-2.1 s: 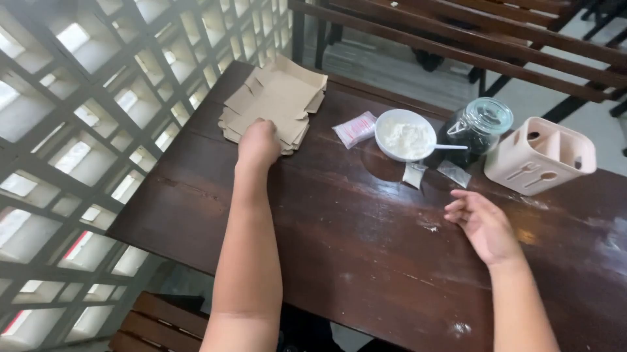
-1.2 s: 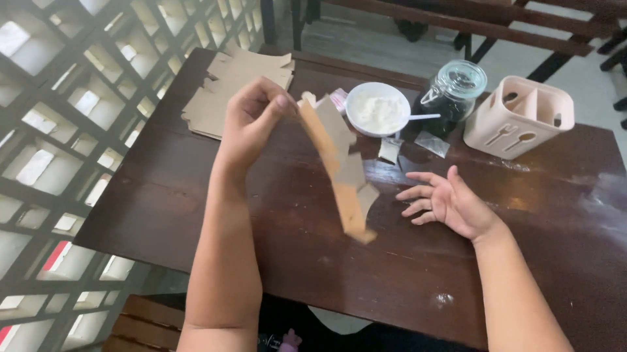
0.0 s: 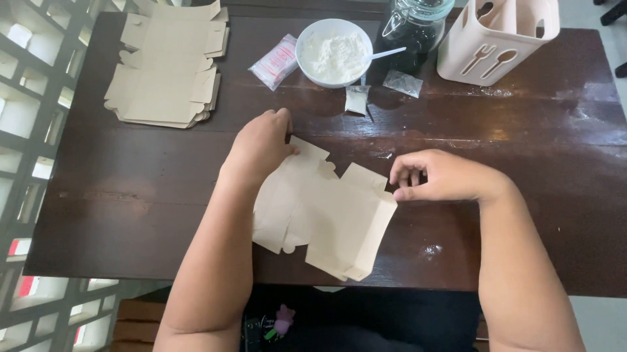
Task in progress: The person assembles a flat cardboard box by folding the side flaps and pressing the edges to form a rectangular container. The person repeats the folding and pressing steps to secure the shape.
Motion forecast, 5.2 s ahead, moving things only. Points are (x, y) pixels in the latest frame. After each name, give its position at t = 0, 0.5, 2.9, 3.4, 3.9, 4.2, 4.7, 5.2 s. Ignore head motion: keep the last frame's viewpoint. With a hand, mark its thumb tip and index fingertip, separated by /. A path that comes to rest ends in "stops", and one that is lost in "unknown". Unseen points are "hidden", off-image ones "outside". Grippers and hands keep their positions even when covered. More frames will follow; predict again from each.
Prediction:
flat brown cardboard box blank: (318, 208) (321, 201) (329, 117) (318, 132) (312, 153) (311, 166) (312, 164) (321, 150)
left hand: (292, 154)/(287, 136) (302, 145)/(295, 121) unknown
right hand: (393, 192)/(392, 182) (393, 179)/(392, 157) (383, 150)/(386, 153) (379, 159)/(379, 151) (386, 159)/(390, 160) (381, 162)/(385, 165) (381, 162)/(393, 172) (383, 162)/(396, 170)

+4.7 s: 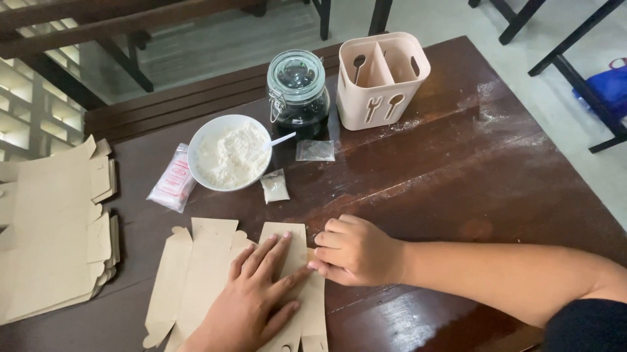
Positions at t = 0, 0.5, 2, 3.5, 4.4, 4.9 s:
flat brown cardboard box blank: (238, 293) (242, 272) (224, 291) (231, 298) stops
left hand: (298, 302)/(312, 267) (302, 299)/(309, 260) (296, 283)/(273, 255) (301, 289)/(289, 240) stops
right hand: (310, 261)/(329, 261) (312, 260)/(331, 257) (313, 286)/(319, 281) (314, 286)/(312, 279) (317, 289)/(314, 280) (313, 292)/(314, 286)

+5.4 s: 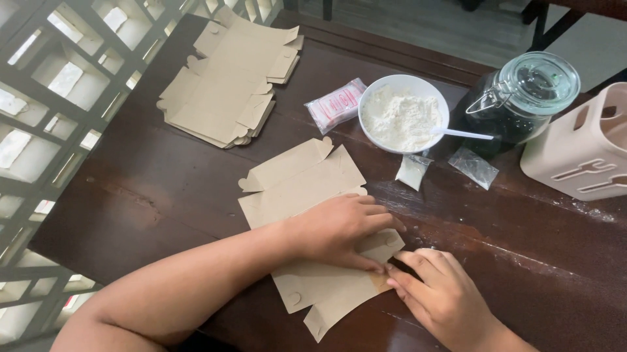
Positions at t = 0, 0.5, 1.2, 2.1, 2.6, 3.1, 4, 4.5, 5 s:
flat brown cardboard box blank: (320, 235) (318, 235) (318, 232) (314, 229) (314, 226) (315, 227) (332, 285) (329, 288) (327, 279)
left hand: (383, 273)/(398, 231) (384, 273)/(401, 230) (384, 273)/(400, 231) (383, 270)/(400, 233) (385, 274)/(397, 232) (387, 268)/(392, 231) (358, 298)/(359, 243) (396, 304)/(388, 240) (398, 310)/(386, 250)
right hand: (393, 280)/(391, 272) (386, 311)/(395, 274) (375, 319)/(384, 259) (380, 314)/(384, 256) (395, 324)/(393, 272) (379, 298)/(389, 262) (395, 221)/(405, 203) (388, 223)/(389, 225) (394, 227)/(382, 221)

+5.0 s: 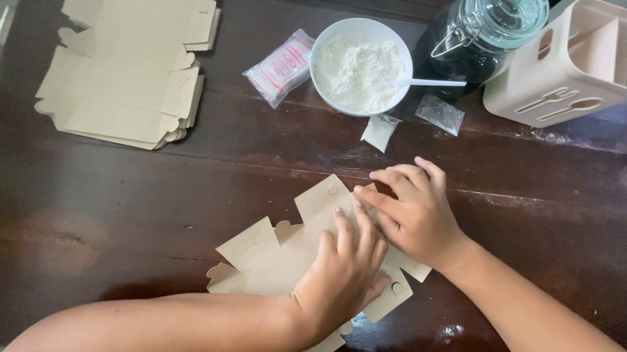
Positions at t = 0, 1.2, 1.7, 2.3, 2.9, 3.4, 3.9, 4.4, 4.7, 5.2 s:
flat brown cardboard box blank: (315, 269) (318, 255) (316, 251) stops
left hand: (389, 277)/(369, 224) (383, 273)/(365, 226) stops
right hand: (374, 200)/(360, 196) (376, 199)/(356, 194) (380, 200)/(363, 188) (390, 195)/(371, 192) (395, 193)/(371, 186) (387, 198)/(359, 193) (380, 199)/(359, 191) (396, 194)/(370, 189) (390, 197)/(358, 194) (395, 191)/(372, 190)

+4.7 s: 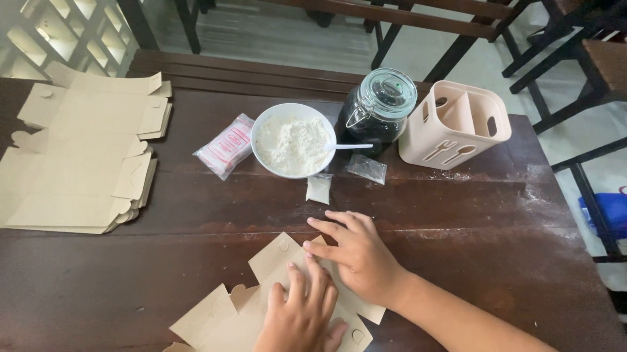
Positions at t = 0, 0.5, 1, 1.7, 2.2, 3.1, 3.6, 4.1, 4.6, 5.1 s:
flat brown cardboard box blank: (276, 309) (277, 309) (267, 309) (223, 300) (223, 296) (222, 303) (226, 291) stops
left hand: (342, 320)/(318, 281) (344, 324)/(319, 275) (309, 336)/(313, 275) (293, 310)/(302, 265) (290, 309)/(301, 262) (325, 272)/(295, 252) (303, 245)/(291, 255) (300, 236)/(287, 248) stops
right hand: (335, 247)/(306, 249) (338, 241)/(318, 243) (320, 254)/(323, 243) (317, 266)/(305, 255) (320, 276)/(315, 260) (330, 277)/(315, 266) (331, 275)/(318, 261) (331, 272)/(325, 265) (327, 274)/(310, 257) (321, 280)/(301, 254)

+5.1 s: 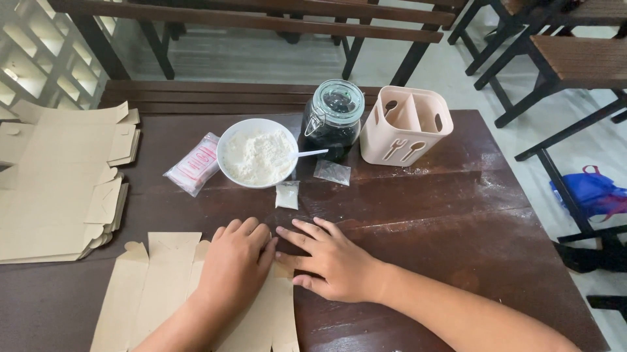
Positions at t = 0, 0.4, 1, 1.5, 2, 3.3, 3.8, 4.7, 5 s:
right hand: (293, 280)/(273, 258) (297, 272)/(294, 263) (297, 273)/(285, 263) (292, 281)/(276, 260) (291, 282)/(279, 264) (292, 285)/(283, 263) (293, 276)/(290, 265) (287, 285)/(272, 258) (295, 269)/(285, 262)

